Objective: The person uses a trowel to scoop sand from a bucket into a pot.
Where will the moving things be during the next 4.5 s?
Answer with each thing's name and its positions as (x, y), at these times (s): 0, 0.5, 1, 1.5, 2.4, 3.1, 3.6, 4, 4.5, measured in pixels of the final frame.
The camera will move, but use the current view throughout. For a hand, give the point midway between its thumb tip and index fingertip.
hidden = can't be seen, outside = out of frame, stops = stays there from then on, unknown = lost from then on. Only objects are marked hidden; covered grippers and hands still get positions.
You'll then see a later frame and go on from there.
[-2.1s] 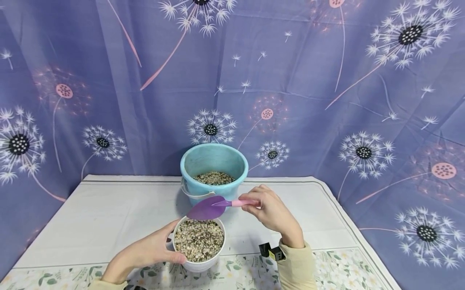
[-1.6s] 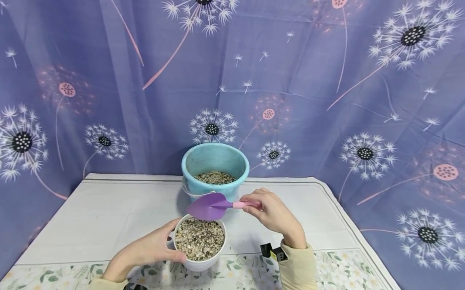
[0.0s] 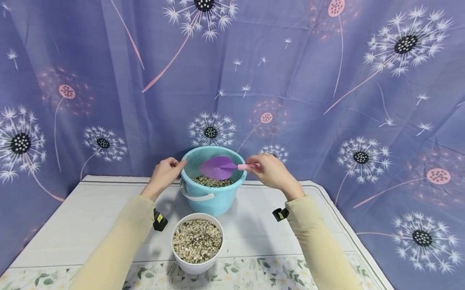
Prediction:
purple trowel with pink handle: (228, 168) (226, 165) (221, 164) (219, 165) (213, 174) (220, 180) (220, 174) (225, 167) (227, 166)
right hand: (247, 169) (241, 164) (234, 162) (229, 161) (222, 172) (232, 180) (236, 172) (239, 168) (245, 168)

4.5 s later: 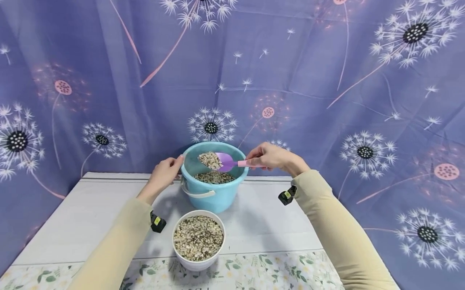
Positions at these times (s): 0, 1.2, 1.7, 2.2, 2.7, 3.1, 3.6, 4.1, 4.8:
purple trowel with pink handle: (228, 163) (224, 207) (221, 220) (221, 220) (220, 220) (221, 219) (226, 218) (226, 216) (225, 211)
left hand: (185, 161) (185, 225) (190, 232) stops
right hand: (246, 165) (246, 210) (241, 222) (242, 223) (237, 222) (241, 222) (243, 221) (243, 219) (246, 215)

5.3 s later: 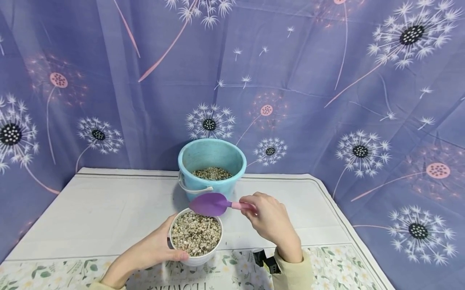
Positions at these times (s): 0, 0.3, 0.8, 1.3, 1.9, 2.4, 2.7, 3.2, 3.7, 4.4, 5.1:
purple trowel with pink handle: (221, 205) (223, 202) (225, 200) (232, 180) (232, 163) (226, 160) (225, 160) (220, 162) (222, 164) (212, 169) (212, 170)
left hand: (189, 230) (189, 231) (188, 231) (180, 203) (177, 170) (185, 158) stops
right hand: (243, 209) (245, 207) (246, 205) (252, 187) (247, 167) (238, 160) (237, 160) (231, 160) (232, 158) (221, 168) (224, 169)

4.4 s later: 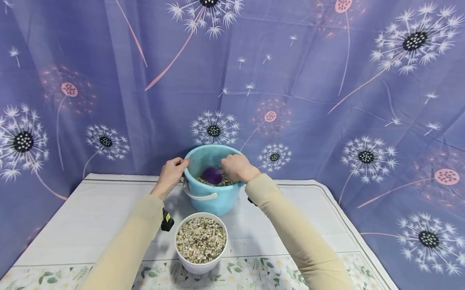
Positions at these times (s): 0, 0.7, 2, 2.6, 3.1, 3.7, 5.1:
purple trowel with pink handle: (217, 174) (217, 176) (227, 172) (233, 166) (240, 168) (236, 194) (227, 213)
left hand: (190, 164) (191, 164) (191, 164) (190, 163) (177, 180) (186, 209) (193, 236)
right hand: (225, 173) (228, 174) (244, 171) (251, 168) (261, 171) (258, 198) (245, 215)

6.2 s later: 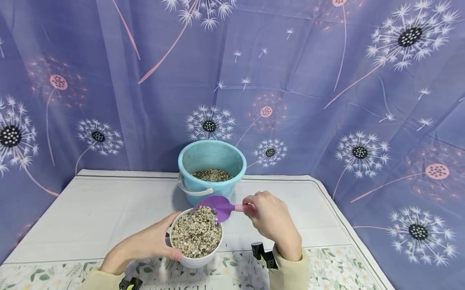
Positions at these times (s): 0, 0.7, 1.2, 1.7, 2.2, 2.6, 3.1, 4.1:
purple trowel with pink handle: (225, 208) (217, 203) (212, 199) (216, 191) (222, 178) (225, 167) (227, 160) (226, 163)
left hand: (189, 231) (190, 231) (189, 230) (188, 232) (179, 222) (174, 189) (182, 162) (187, 158)
right hand: (246, 210) (238, 205) (234, 202) (238, 196) (243, 187) (243, 175) (245, 165) (239, 164)

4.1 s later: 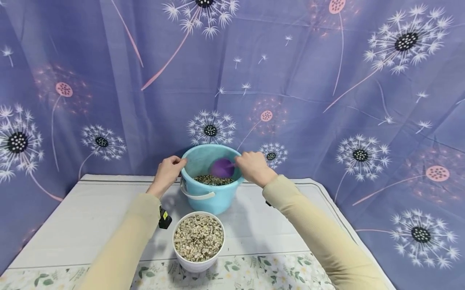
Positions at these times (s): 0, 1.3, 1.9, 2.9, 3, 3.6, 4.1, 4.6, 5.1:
purple trowel with pink handle: (227, 167) (215, 176) (218, 179) (225, 166) (226, 167) (229, 172) (223, 197) (220, 215) (219, 218)
left hand: (188, 162) (188, 162) (188, 162) (187, 162) (187, 162) (175, 179) (184, 218) (188, 229) (190, 234)
right hand: (240, 167) (223, 173) (228, 179) (242, 168) (243, 168) (249, 173) (246, 196) (241, 214) (239, 218)

